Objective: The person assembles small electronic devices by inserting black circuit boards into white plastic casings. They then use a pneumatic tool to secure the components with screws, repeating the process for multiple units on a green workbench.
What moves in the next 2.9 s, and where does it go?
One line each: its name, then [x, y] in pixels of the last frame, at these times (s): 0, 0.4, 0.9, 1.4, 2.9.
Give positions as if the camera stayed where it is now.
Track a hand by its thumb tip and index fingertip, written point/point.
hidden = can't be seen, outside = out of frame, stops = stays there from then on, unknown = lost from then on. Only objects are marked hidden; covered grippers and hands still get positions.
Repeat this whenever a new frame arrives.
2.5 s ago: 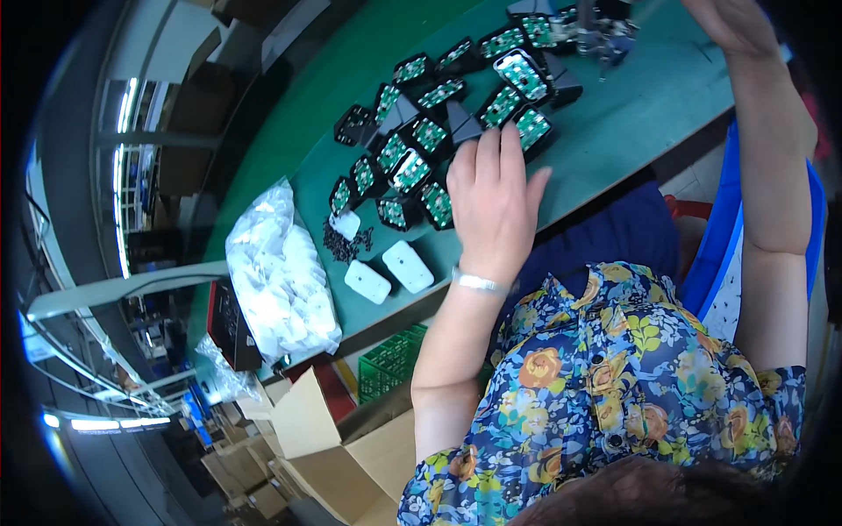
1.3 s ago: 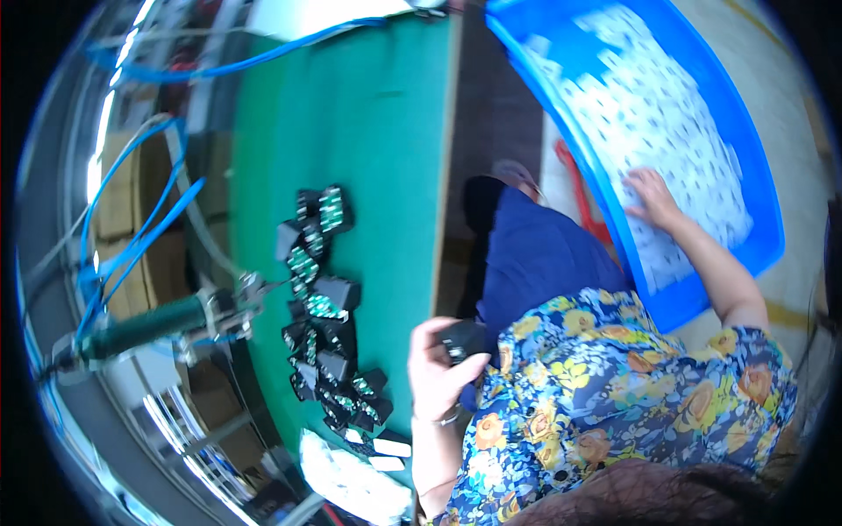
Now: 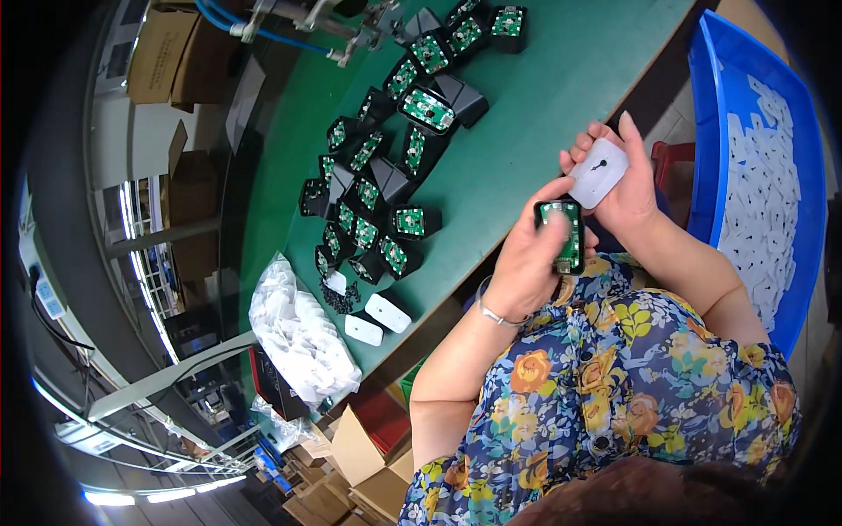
black casing with green circuit board: [559, 237] [563, 193] [582, 188] [584, 190] [526, 208]
white plastic cover: [597, 172] [596, 174] [598, 173] [599, 177] [550, 207]
left hand: [551, 206]/[567, 181] [583, 207]/[553, 157] [605, 196]/[576, 152] [605, 199]/[572, 158] [561, 233]/[510, 161]
right hand: [633, 116]/[598, 130] [642, 120]/[570, 121] [646, 138]/[559, 124] [640, 144]/[557, 130] [580, 197]/[526, 142]

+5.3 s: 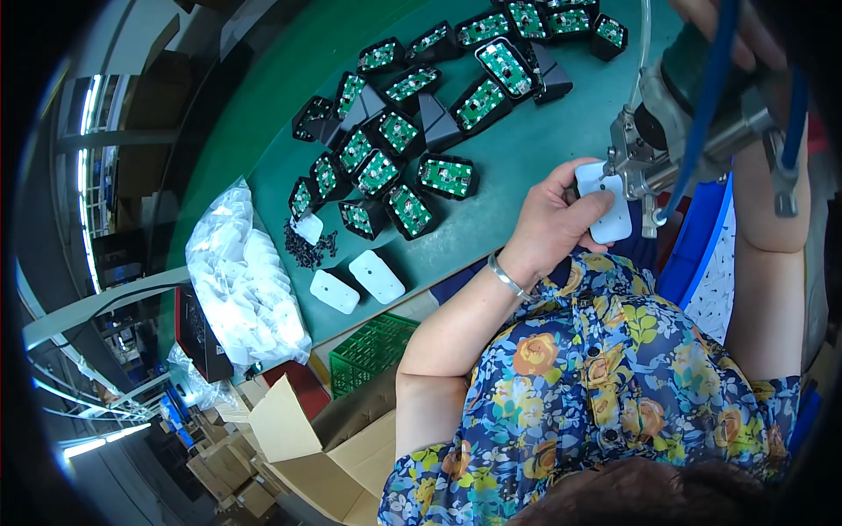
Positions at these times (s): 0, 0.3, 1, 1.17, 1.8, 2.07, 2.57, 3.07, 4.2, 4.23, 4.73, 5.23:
black casing with green circuit board: [576, 197] [553, 202] [574, 193] [572, 187] [571, 185] [581, 183] [590, 178] hidden [532, 177] stops
white plastic cover: [604, 201] [578, 199] [599, 193] [596, 187] [596, 187] [607, 185] [615, 180] [539, 171] [532, 179] stops
black casing with green circuit board: [609, 36] [609, 36] [609, 36] [609, 36] [609, 36] [609, 36] [609, 36] [609, 36] [671, 291] [677, 293] [693, 299] [683, 284]
left hand: [606, 196]/[601, 170] [575, 198]/[569, 168] [592, 183]/[596, 164] [593, 178]/[596, 160] [589, 182]/[588, 157] [598, 178]/[600, 155] [606, 177]/[597, 147] [528, 187]/[498, 147] [642, 222]/[654, 265] [647, 225]/[657, 268] [673, 266]/[677, 277] [665, 262]/[669, 266]

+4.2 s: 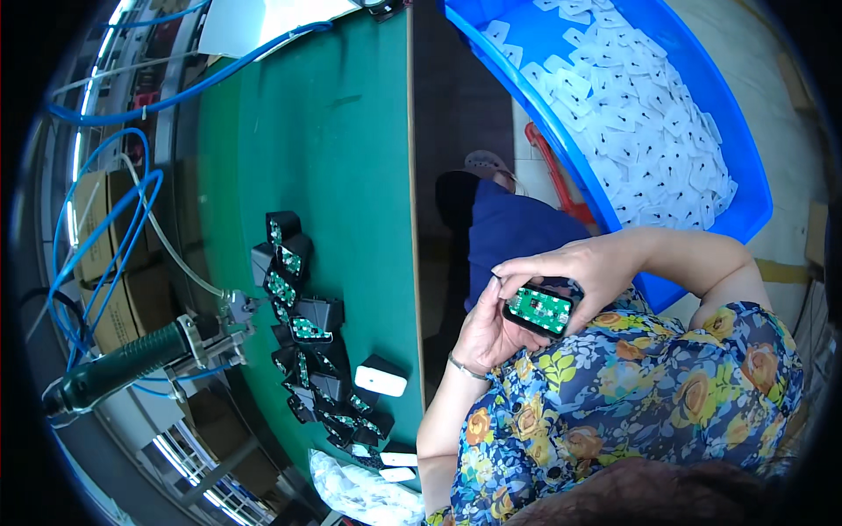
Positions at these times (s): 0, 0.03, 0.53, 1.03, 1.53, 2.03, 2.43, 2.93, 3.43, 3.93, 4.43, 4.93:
black casing with green circuit board: [541, 308] [544, 307] [552, 307] [542, 295] [531, 295] [517, 313] [490, 335] [442, 337] [383, 266] [379, 283] stops
white plastic cover: hidden hidden hidden hidden hidden [541, 217] [473, 277] [467, 244] [469, 249] [465, 287] [464, 298] [463, 299]
left hand: [481, 274]/[535, 272] [484, 276]/[538, 273] [508, 307]/[535, 290] [510, 298]/[525, 285] [506, 294]/[516, 261] [495, 325]/[499, 257] [471, 351]/[478, 286] [437, 354]/[411, 298] [406, 269]/[357, 259] [460, 300]/[454, 273] [464, 306]/[456, 278] [462, 308]/[456, 282]
right hand: [572, 336]/[496, 272] [577, 336]/[499, 273] [585, 141]/[575, 119] [578, 109]/[590, 87] [577, 108]/[592, 94] [568, 218]/[535, 191] [498, 258]/[454, 247] [468, 184]/[441, 220] [464, 189]/[440, 227] [459, 251]/[442, 257] [472, 284]/[460, 280] [475, 283]/[466, 275]

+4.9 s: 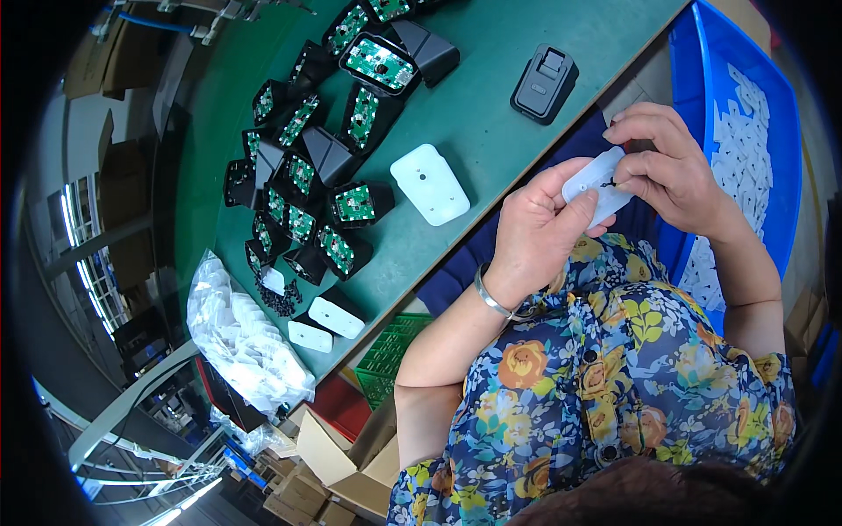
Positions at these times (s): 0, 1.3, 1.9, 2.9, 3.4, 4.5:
black casing with green circuit board: [545, 84] [545, 84] [624, 131] [608, 160] [543, 165] [549, 171]
white plastic cover: [597, 185] [622, 162] [638, 137] [599, 154] [573, 165] [583, 171]
left hand: [595, 193]/[598, 163] [615, 169]/[602, 130] [614, 159]/[600, 88] [610, 203]/[589, 124] [573, 177]/[542, 104] [584, 165]/[575, 133]
right hand: [624, 182]/[631, 168] [676, 114]/[628, 110] [684, 100]/[605, 73] [664, 123]/[585, 92] [601, 171]/[570, 94] unknown

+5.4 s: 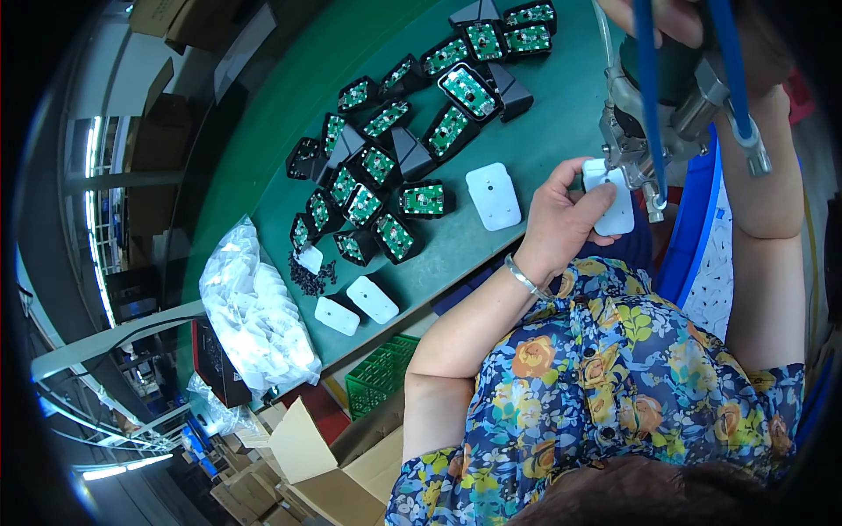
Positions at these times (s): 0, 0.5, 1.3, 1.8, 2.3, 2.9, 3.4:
black casing with green circuit board: [581, 191] [577, 191] [573, 179] [588, 190] [590, 184] [566, 242] [556, 185]
white plastic cover: [608, 197] [599, 192] [600, 177] [612, 192] [618, 185] [586, 243] [570, 183]
green pneumatic screwdriver: [664, 66] [720, 73] [698, 87] [738, 82] [725, 86] [761, 168] hidden
left hand: [611, 189]/[607, 169] [590, 185]/[595, 170] [591, 171]/[598, 159] [606, 186]/[609, 175] [605, 173]/[616, 171] [580, 246]/[568, 206] [563, 200]/[530, 165]

